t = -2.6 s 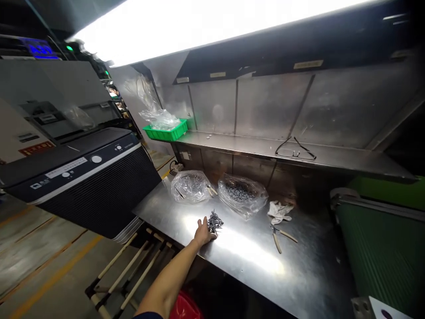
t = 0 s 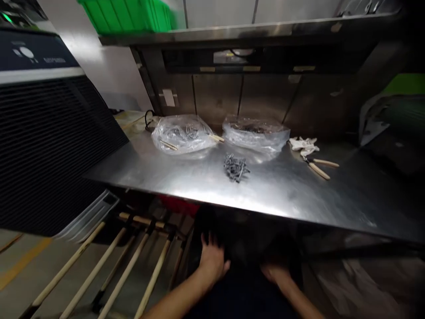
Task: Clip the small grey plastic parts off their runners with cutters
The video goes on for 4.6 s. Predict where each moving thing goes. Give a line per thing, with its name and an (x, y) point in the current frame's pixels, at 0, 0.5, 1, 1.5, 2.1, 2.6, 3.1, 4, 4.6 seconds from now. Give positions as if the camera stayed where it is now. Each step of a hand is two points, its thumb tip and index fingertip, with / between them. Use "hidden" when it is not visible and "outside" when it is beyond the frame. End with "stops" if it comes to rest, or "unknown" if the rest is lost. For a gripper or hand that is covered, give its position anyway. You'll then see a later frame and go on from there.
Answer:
left hand: (231, 262)/(225, 241) (242, 272)/(241, 259) (238, 285)/(234, 271) (261, 304)/(258, 297) (214, 286)/(212, 272) (227, 268)/(226, 258) (245, 194)/(239, 166) (247, 162)/(256, 152) (251, 159)/(256, 159)

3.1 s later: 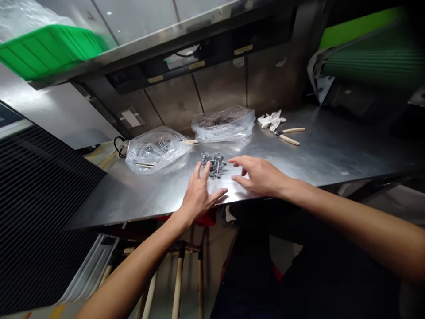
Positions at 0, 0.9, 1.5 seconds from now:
left hand: (224, 189)/(211, 165) (218, 158)/(221, 146) (220, 154)/(225, 152)
right hand: (236, 178)/(229, 165) (226, 149)/(225, 153) (228, 148)/(225, 150)

